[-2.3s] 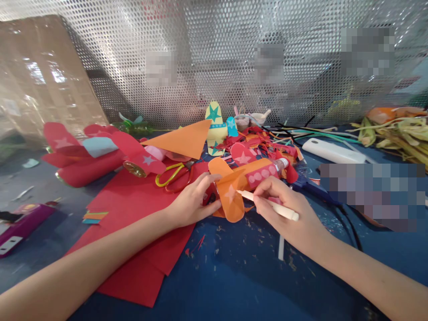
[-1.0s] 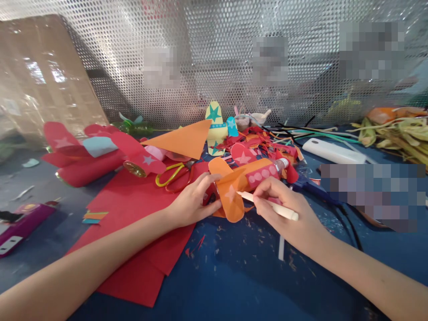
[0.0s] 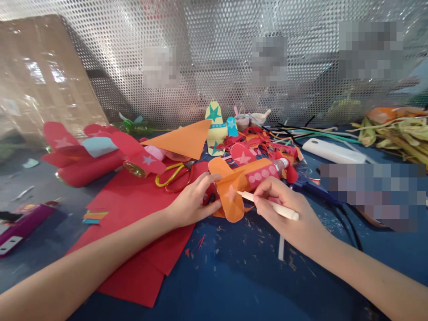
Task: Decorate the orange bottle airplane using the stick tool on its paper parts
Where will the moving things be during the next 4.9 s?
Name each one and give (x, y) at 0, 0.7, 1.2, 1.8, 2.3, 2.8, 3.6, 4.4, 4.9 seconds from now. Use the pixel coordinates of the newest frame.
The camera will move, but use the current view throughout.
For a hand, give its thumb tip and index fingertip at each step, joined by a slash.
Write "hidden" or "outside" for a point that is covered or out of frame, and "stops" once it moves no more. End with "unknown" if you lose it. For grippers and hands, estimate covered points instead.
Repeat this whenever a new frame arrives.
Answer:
white marker pen: (269, 204) (268, 205) (277, 203) (274, 211) (271, 210) stops
right hand: (254, 199)/(259, 205) (253, 199)/(259, 204) (262, 191)/(267, 203) (255, 203)/(264, 209) stops

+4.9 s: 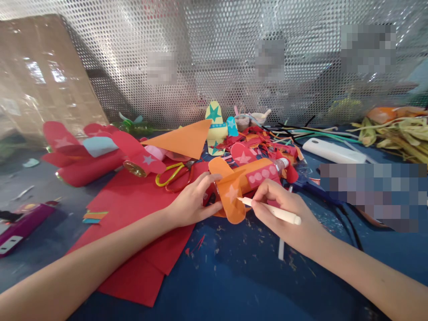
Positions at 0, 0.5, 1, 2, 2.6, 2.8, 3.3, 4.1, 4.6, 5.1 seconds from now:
white marker pen: (270, 210) (271, 209) (271, 209) (273, 208) (263, 207) (262, 207) (261, 206) (274, 206) (271, 207) (289, 183)
right hand: (253, 203)/(261, 209) (252, 202)/(260, 208) (254, 202)/(262, 208) (253, 200)/(262, 207) (250, 206)/(249, 204) (250, 206)/(248, 204) (249, 206)/(247, 203) (258, 198)/(258, 202) (257, 197)/(258, 206) (279, 173)/(266, 179)

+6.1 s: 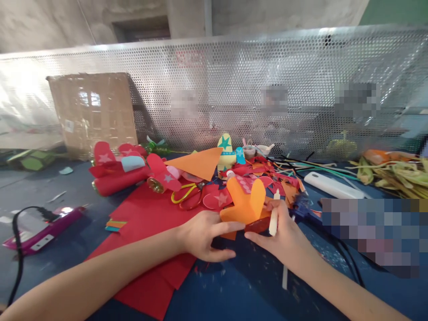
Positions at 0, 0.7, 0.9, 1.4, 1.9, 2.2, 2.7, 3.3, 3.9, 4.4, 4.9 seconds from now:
orange bottle airplane: (246, 202) (247, 199) (251, 193) (241, 194) (238, 198) (235, 194) (236, 190) (239, 191) (241, 199) (237, 196) (236, 194)
white marker pen: (275, 215) (281, 212) (290, 205) (288, 206) (283, 201) (292, 194) (289, 194) (285, 193) (295, 189) (303, 209) (288, 214)
left hand: (234, 256)/(247, 228) (222, 207)/(221, 210) (217, 201)/(218, 202) (196, 173)/(203, 182) unknown
right hand: (248, 230)/(264, 208) (258, 218)/(270, 204) (269, 205)/(282, 198) (268, 215)/(274, 193) (266, 219)/(269, 202) (269, 211)/(280, 200) (270, 209)/(283, 200) (267, 210)/(279, 197) (277, 198)/(289, 186) (288, 202)/(291, 205) (278, 209)/(280, 210)

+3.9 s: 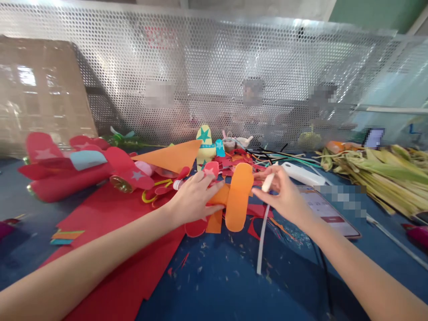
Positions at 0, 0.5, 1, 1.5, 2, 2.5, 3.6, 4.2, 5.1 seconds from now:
white marker pen: (270, 180) (277, 199) (264, 205) (255, 203) (255, 207) (252, 208) (254, 205) (261, 200) (253, 207)
left hand: (223, 207)/(223, 183) (221, 201)/(220, 180) (222, 199)/(225, 180) (221, 201)/(226, 188) stops
right hand: (254, 191)/(264, 178) (263, 194)/(266, 197) (255, 202)/(256, 202) (250, 202)/(253, 203) (249, 205)/(252, 208) (248, 206)/(250, 209) (249, 202)/(252, 206) (257, 198)/(261, 202) (249, 205)/(253, 210)

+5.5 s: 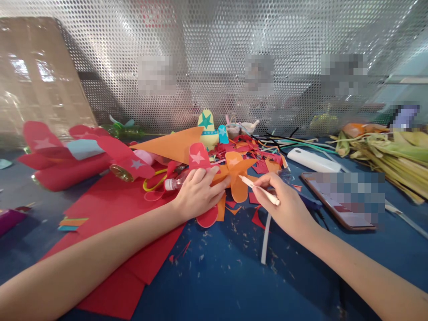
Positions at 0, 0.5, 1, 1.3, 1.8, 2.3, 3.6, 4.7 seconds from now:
right hand: (255, 188)/(258, 191) (256, 188)/(258, 191) (259, 192)/(263, 196) (259, 194)/(264, 197) (255, 194)/(258, 198) (250, 195)/(252, 198) (258, 186)/(261, 189) (257, 186)/(261, 189)

